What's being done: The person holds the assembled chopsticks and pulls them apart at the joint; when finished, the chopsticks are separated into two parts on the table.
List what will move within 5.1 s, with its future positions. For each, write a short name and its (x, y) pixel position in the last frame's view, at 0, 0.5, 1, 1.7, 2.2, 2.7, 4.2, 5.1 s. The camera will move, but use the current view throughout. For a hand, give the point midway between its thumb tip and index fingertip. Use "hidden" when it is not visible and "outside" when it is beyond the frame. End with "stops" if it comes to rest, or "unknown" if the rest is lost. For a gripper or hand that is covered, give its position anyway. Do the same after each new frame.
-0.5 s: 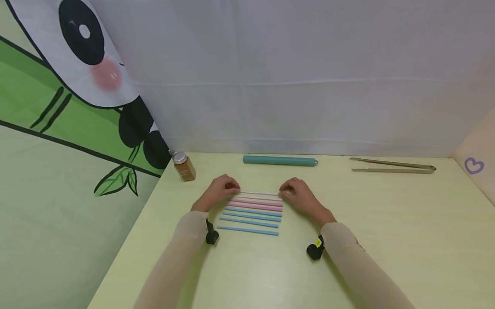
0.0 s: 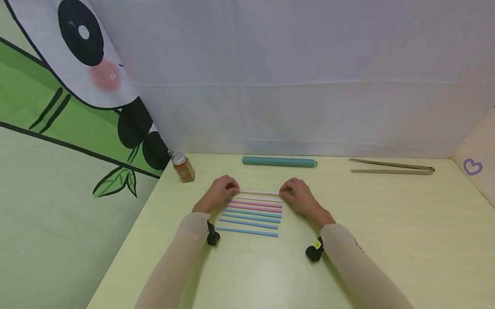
thin pale pink chopstick half: (244, 192) (253, 187) (257, 189) (265, 186) (268, 186) (228, 176) (307, 189) (312, 189)
thin pale pink chopstick half: (270, 194) (280, 188) (284, 190) (292, 187) (296, 186) (346, 179) (344, 190) (344, 190)
left hand: (232, 190) (245, 188) (260, 191) (266, 188) (269, 187) (228, 177) (302, 188) (306, 187)
right hand: (273, 193) (270, 188) (270, 192) (278, 189) (282, 188) (330, 179) (331, 188) (331, 189)

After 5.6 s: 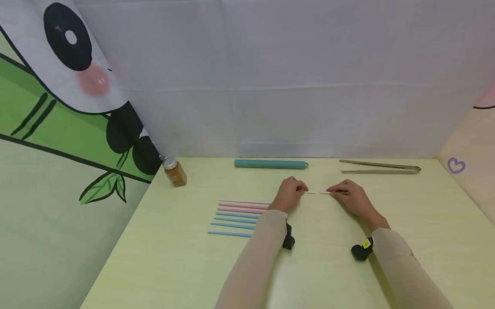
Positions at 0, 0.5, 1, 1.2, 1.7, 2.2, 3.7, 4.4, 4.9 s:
thin pale pink chopstick half: (233, 201) (233, 201) (233, 201) (233, 201) (233, 201) (236, 203) (246, 197) (251, 196) (253, 192)
thin pale pink chopstick half: (258, 203) (258, 203) (258, 203) (258, 203) (258, 203) (259, 204) (274, 199) (278, 198) (280, 196)
left hand: (298, 191) (298, 189) (275, 178) (263, 177) (233, 190) (229, 199) (248, 198) (253, 195) (254, 193)
right hand: (322, 192) (323, 190) (315, 183) (305, 184) (282, 191) (265, 199) (262, 198) (264, 197) (266, 195)

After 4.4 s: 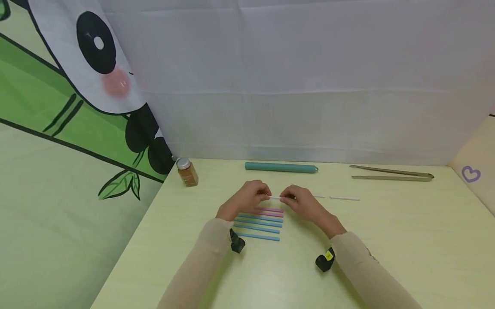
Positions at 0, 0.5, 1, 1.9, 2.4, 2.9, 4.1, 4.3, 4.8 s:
thin pale pink chopstick half: (261, 197) (263, 193) (264, 192) (269, 190) (226, 183) (260, 189) (311, 201) stops
thin pale pink chopstick half: (288, 199) (291, 197) (292, 196) (297, 195) (352, 188) (356, 199) (348, 205) stops
left hand: (263, 197) (264, 194) (265, 192) (269, 190) (226, 182) (263, 189) (304, 200) stops
right hand: (273, 199) (276, 196) (278, 195) (284, 193) (335, 187) (343, 199) (337, 204) stops

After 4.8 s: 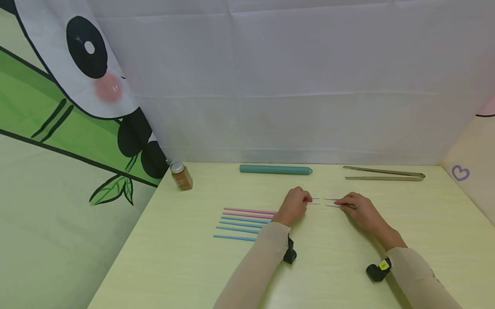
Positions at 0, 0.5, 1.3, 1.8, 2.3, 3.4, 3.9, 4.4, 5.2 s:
thin pale pink chopstick half: (340, 206) (341, 206) (336, 213) (332, 219) stops
thick pink chopstick half: (237, 209) (237, 209) (237, 209) (237, 209) (238, 211) (248, 204) (252, 205) (243, 199) (264, 206)
thick pink chopstick half: (264, 212) (264, 212) (264, 212) (264, 212) (265, 212) (277, 205) (280, 206) (286, 204) (340, 214)
left hand: (301, 201) (301, 201) (266, 189) (231, 198) (234, 208) (250, 205) (255, 205) (242, 198) (265, 204)
right hand: (330, 205) (330, 205) (312, 201) (286, 204) (266, 210) (262, 206) (264, 207) (275, 203) (328, 213)

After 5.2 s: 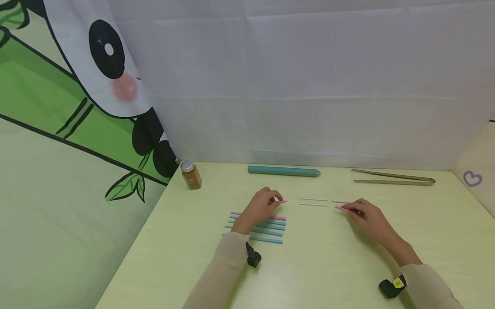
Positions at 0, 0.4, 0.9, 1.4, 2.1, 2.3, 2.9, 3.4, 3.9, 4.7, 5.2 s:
thick pink chopstick half: (275, 203) (308, 211) (311, 218) (312, 216) stops
thick pink chopstick half: (350, 211) (352, 216) (352, 224) (351, 223) (353, 215) (352, 214) (352, 217) stops
thick pink chopstick half: (239, 214) (239, 214) (239, 214) (239, 214) (239, 214) (239, 214) (239, 214) (239, 214) (247, 215) (248, 209) (256, 208)
thick pink chopstick half: (274, 218) (274, 218) (274, 218) (274, 218) (274, 218) (274, 218) (274, 218) (274, 218) (273, 217) (274, 214) (284, 212)
left hand: (274, 202) (302, 211) (307, 217) (307, 215) (310, 209) (309, 206) (261, 197) (240, 208) (243, 212) (242, 208) (258, 210)
right hand: (337, 210) (339, 214) (340, 222) (338, 220) (339, 213) (338, 211) (316, 208) (284, 212) (273, 215) (274, 213) (270, 212)

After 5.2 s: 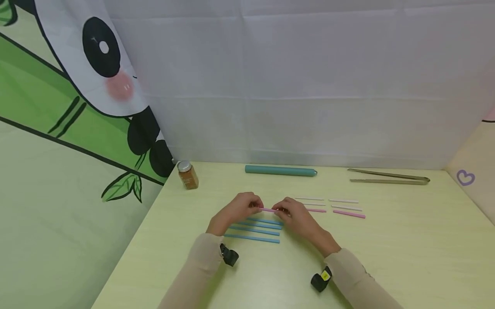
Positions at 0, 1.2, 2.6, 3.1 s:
thick pink chopstick half: (253, 208) (255, 209) (263, 207) (218, 196)
thick pink chopstick half: (281, 211) (282, 215) (291, 215) (332, 213)
left hand: (255, 209) (255, 211) (264, 209) (221, 195)
right hand: (267, 211) (267, 214) (277, 213) (316, 210)

